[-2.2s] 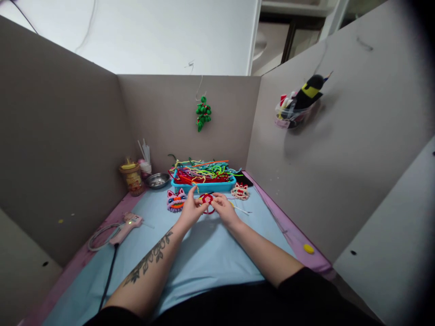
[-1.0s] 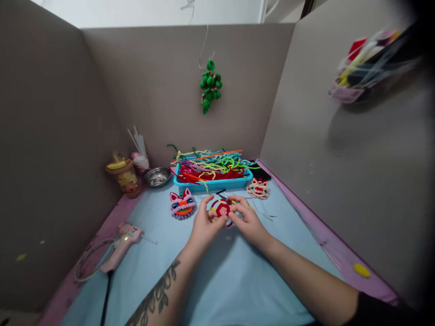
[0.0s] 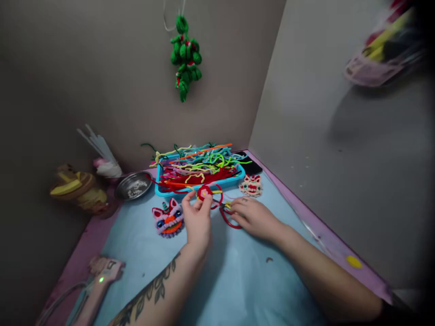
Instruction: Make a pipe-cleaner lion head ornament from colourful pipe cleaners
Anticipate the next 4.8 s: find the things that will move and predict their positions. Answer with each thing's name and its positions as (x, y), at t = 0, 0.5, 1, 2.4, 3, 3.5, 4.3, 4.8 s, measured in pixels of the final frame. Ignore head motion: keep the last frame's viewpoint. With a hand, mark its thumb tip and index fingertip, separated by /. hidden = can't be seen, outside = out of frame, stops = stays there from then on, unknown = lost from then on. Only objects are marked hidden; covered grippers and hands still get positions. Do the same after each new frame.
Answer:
red and yellow pipe-cleaner lion head frame: (207, 196) (211, 224) (197, 216) (187, 220) (190, 194) (203, 178) stops
lime green pipe cleaner: hidden hidden hidden (222, 79) (204, 191) (214, 181) stops
left hand: (210, 194)/(197, 192) (216, 227)/(198, 219) (200, 215)/(183, 215) (190, 219)/(176, 216) (193, 193)/(182, 190) (207, 179)/(200, 174) stops
right hand: (232, 216)/(229, 217) (207, 162)/(201, 166) (203, 172)/(203, 172) (232, 57)/(228, 64) (210, 187)/(206, 192) (217, 177)/(213, 181) stops

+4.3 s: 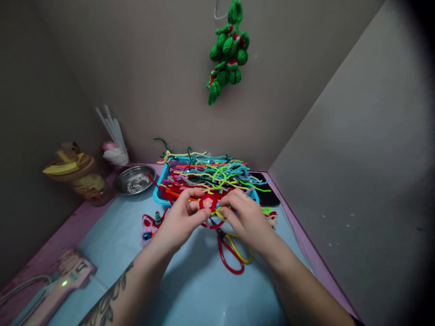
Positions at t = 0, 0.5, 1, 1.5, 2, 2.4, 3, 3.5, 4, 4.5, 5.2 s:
lime green pipe cleaner: (221, 210) (222, 215) (221, 218) (216, 216) (227, 211) (228, 211) (223, 210) (263, 217) (263, 219) (262, 220) (216, 225)
right hand: (221, 208)/(220, 211) (224, 209)/(219, 215) (224, 210)/(217, 216) (223, 211)/(213, 214) (214, 214)/(215, 213) (217, 213)/(217, 211) (222, 209)/(221, 213) (219, 211)/(218, 215) (217, 209)/(218, 217) (216, 207)/(216, 215) (221, 218)/(211, 216)

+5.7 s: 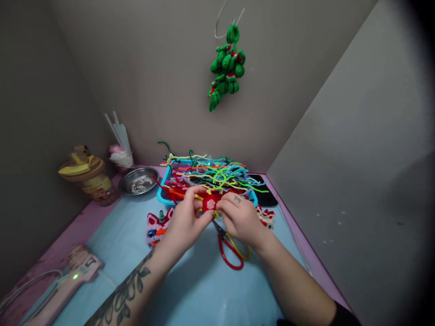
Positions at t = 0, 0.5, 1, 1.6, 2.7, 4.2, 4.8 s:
red and yellow pipe-cleaner lion head frame: (210, 204) (210, 202) (211, 211) (203, 195) (206, 198) (209, 208) (216, 195)
lime green pipe cleaner: (217, 214) (216, 216) (217, 216) (219, 195) (225, 195) (217, 218) (232, 200)
left hand: (214, 211)/(208, 193) (211, 208)/(209, 194) (216, 211)/(210, 197) (208, 201)/(200, 184) (213, 202)/(204, 192) (215, 213)/(209, 195) (204, 197)/(197, 189)
right hand: (221, 210)/(216, 212) (221, 206)/(218, 210) (225, 213)/(214, 212) (221, 205)/(218, 201) (219, 205)/(214, 209) (219, 208)/(219, 208) (224, 200)/(228, 199)

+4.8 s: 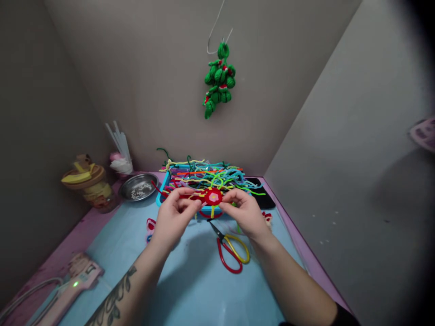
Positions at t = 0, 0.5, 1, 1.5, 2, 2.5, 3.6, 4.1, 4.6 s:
red and yellow pipe-cleaner lion head frame: (213, 199) (209, 199) (210, 201) (197, 299) (208, 285) (202, 292) (200, 293) (185, 287) (159, 267)
lime green pipe cleaner: (228, 203) (227, 208) (238, 247) (257, 314) (247, 292) (246, 295) (243, 290) (231, 280) (200, 262)
left hand: (201, 201)/(194, 193) (209, 210)/(200, 199) (206, 214)/(203, 195) (188, 325)/(180, 294) (192, 317)/(186, 304) (204, 323)/(197, 272) (201, 320)/(189, 276) (184, 306)/(173, 271) (155, 286)/(149, 258)
right hand: (220, 203)/(224, 202) (216, 207)/(217, 207) (215, 212)/(217, 211) (208, 315)/(206, 317) (219, 301)/(217, 294) (212, 304)/(209, 295) (207, 305)/(205, 300) (209, 294)/(209, 287) (227, 270)/(221, 265)

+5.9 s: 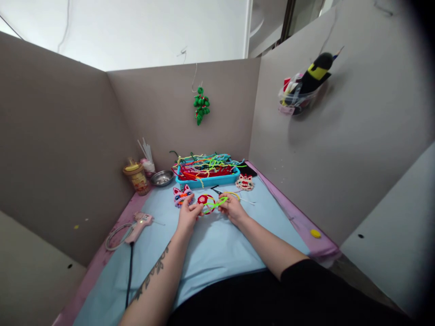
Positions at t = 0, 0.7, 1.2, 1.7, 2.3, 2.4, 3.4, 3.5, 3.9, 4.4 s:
red and yellow pipe-cleaner lion head frame: (204, 201) (202, 199) (201, 198) (196, 196) (184, 193) (189, 194) (206, 200) stops
lime green pipe cleaner: (217, 205) (214, 204) (207, 203) (199, 214) (190, 216) (198, 222) (201, 236) stops
left hand: (204, 204)/(195, 195) (204, 202)/(194, 195) (201, 202)/(193, 197) (196, 201)/(192, 197) (185, 197)/(181, 195) (190, 198)/(183, 195) (206, 205)/(198, 196) stops
right hand: (218, 203)/(220, 198) (215, 206)/(215, 199) (202, 226)/(196, 219) (202, 237)/(198, 235) (204, 234)/(199, 231) (208, 218)/(203, 217) (211, 210)/(209, 207) (212, 208)/(209, 207) (212, 207)/(210, 207) (214, 206)/(214, 206)

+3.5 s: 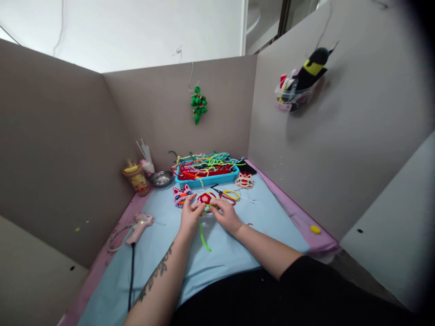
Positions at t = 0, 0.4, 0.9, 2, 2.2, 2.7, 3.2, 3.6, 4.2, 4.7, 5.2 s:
lime green pipe cleaner: (203, 235) (203, 235) (205, 235) (206, 234) (206, 234) (205, 228) (216, 216) (214, 219) (222, 203) (217, 196) (216, 193)
right hand: (212, 207)/(209, 206) (212, 206)/(210, 206) (214, 205)/(213, 205) (213, 204)/(214, 205) (213, 204)/(212, 205) (212, 207)/(210, 208) (216, 213)/(207, 207) (209, 217)/(202, 216) (216, 204)/(217, 205) (207, 211)/(207, 202) (210, 207)/(209, 206)

